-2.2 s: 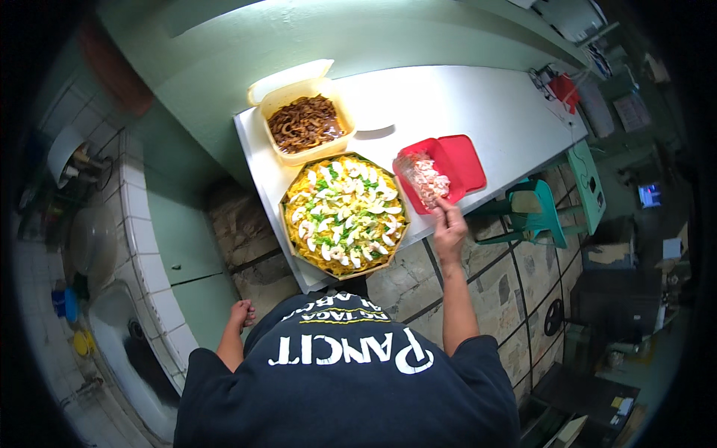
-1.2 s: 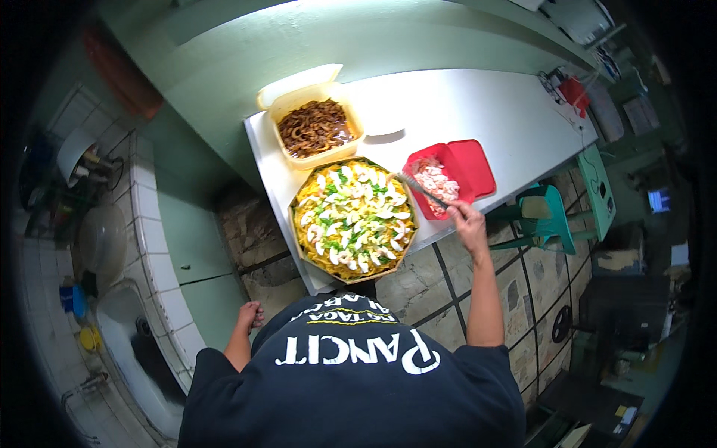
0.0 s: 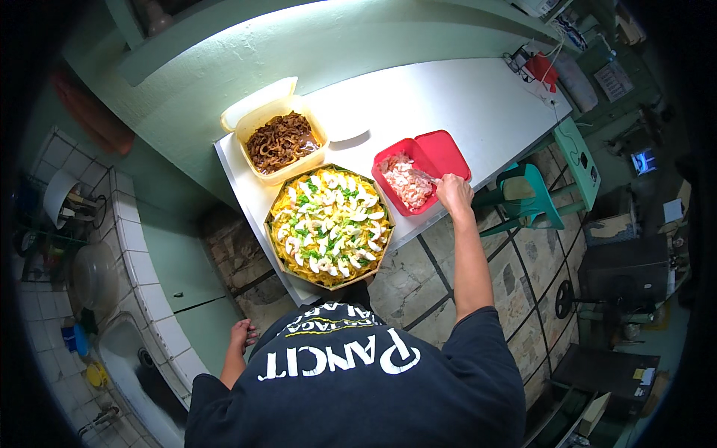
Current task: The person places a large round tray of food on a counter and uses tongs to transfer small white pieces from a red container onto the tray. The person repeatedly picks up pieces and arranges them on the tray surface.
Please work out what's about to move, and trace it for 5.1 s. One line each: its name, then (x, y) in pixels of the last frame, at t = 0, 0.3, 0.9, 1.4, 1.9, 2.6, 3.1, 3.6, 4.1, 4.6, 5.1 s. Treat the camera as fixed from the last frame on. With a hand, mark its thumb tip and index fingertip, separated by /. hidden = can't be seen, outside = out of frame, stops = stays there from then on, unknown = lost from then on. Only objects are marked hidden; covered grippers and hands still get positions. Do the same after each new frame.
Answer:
metal tongs with black grips: (426, 178) (429, 174) (409, 190) (361, 253) (437, 198) (375, 228) (389, 222) (434, 192) (399, 223) (378, 243) (388, 236)
right hand: (439, 180)/(444, 183) (444, 179)/(449, 181) (434, 205)/(436, 203) (389, 263)/(390, 258) (455, 203)/(458, 202) (404, 239)/(402, 229) (406, 233)/(408, 224) (450, 197)/(454, 193) (428, 232)/(428, 225) (399, 265)/(401, 252) (405, 256)/(407, 244)

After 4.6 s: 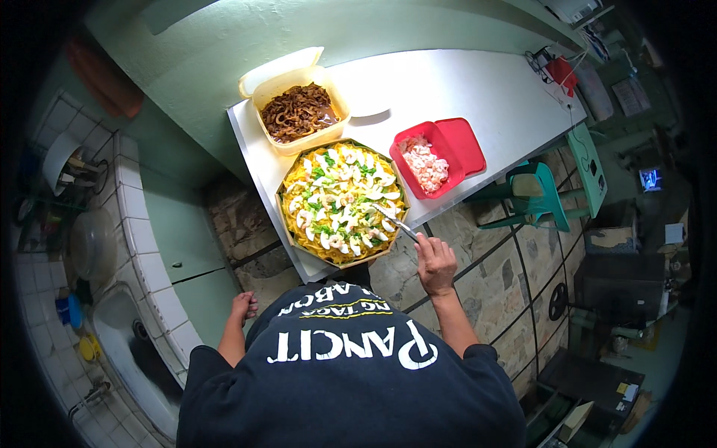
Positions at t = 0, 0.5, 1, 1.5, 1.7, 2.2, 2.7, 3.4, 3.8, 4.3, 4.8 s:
metal tongs with black grips: (398, 223) (409, 217) (404, 218) (399, 215) (398, 214) (408, 207) (268, 241) (207, 296) (216, 313) stops
left hand: (250, 293)/(254, 293) (251, 293)/(255, 292) (251, 297)/(255, 296) (251, 304)/(255, 303) (251, 304)/(255, 303) (251, 300)/(255, 300) (285, 247)/(302, 241) (211, 286)/(217, 282) (222, 304)/(227, 302) stops
right hand: (418, 247)/(421, 234) (424, 238)/(428, 226) (430, 230)/(432, 219) (424, 217)/(422, 207) (424, 217)/(422, 206) (433, 214)/(432, 203) (309, 257)/(300, 238) (369, 219)/(372, 214) (369, 218)/(373, 215) (381, 218)/(386, 216) (386, 212)/(391, 212)

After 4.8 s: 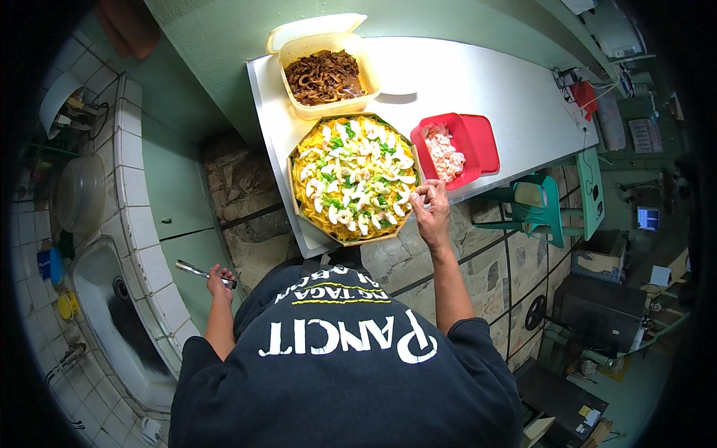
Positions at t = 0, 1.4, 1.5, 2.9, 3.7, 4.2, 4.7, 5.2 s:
metal tongs with black grips: (204, 273) (256, 395) (250, 401) (137, 363) (377, 259) (465, 208) (460, 214) (455, 215)
left hand: (211, 267)/(218, 265) (268, 397)/(275, 395) (264, 402)/(270, 398) (138, 371)/(140, 348) (273, 290)/(270, 289) (262, 293)/(264, 293) (267, 281)/(268, 282) (268, 286)/(270, 286)
right hand: (412, 194)/(417, 195) (93, 339)/(90, 329) (90, 347)/(87, 337) (164, 375)/(150, 354) (398, 270)/(399, 261) (475, 231)/(475, 224) (470, 234)/(472, 228) (466, 236)/(469, 230)

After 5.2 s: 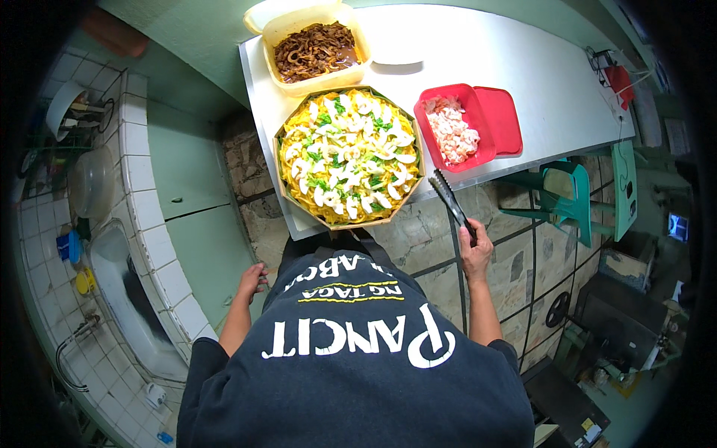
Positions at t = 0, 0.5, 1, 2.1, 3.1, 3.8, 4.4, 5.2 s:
metal tongs with black grips: (451, 202) (465, 201) (437, 201) (415, 205) (407, 218) (416, 213) (400, 191) (440, 166)
right hand: (462, 228)/(468, 220) (472, 227)/(477, 220) (450, 225)/(454, 215) (440, 221)/(445, 208) (430, 235)/(436, 223) (438, 231)/(443, 222) (429, 208)/(434, 195) (441, 195)/(436, 195)

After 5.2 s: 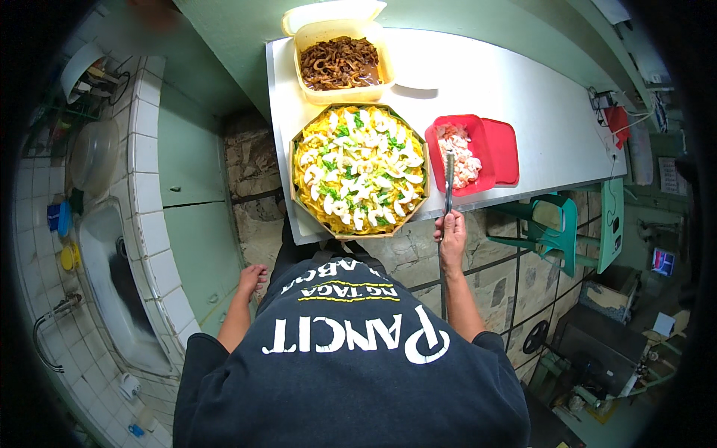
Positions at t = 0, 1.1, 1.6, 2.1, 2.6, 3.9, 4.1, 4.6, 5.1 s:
metal tongs with black grips: (449, 187) (463, 187) (453, 190) (442, 195) (403, 209) (446, 202) (439, 204) (405, 209) (386, 206)
right hand: (448, 213)/(443, 214) (460, 213)/(456, 212) (458, 216)/(458, 216) (455, 219)/(458, 212) (425, 228)/(431, 222) (469, 223)/(470, 222) (462, 225)/(464, 223) (433, 227)/(434, 225) (417, 222)/(419, 221)

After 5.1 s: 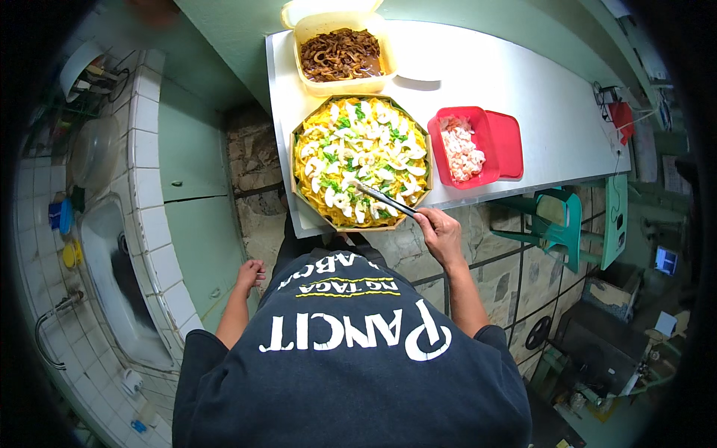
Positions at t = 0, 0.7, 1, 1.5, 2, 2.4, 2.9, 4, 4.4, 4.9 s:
metal tongs with black grips: (385, 198) (409, 179) (403, 157) (405, 145) (453, 137) (450, 131) (388, 147) (355, 165) stops
right hand: (418, 215)/(420, 214) (432, 198)/(434, 195) (426, 175)/(432, 170) (428, 168)/(433, 161) (470, 161)/(476, 157) (468, 156)/(474, 152) (416, 164)/(421, 155) (380, 181)/(385, 174) stops

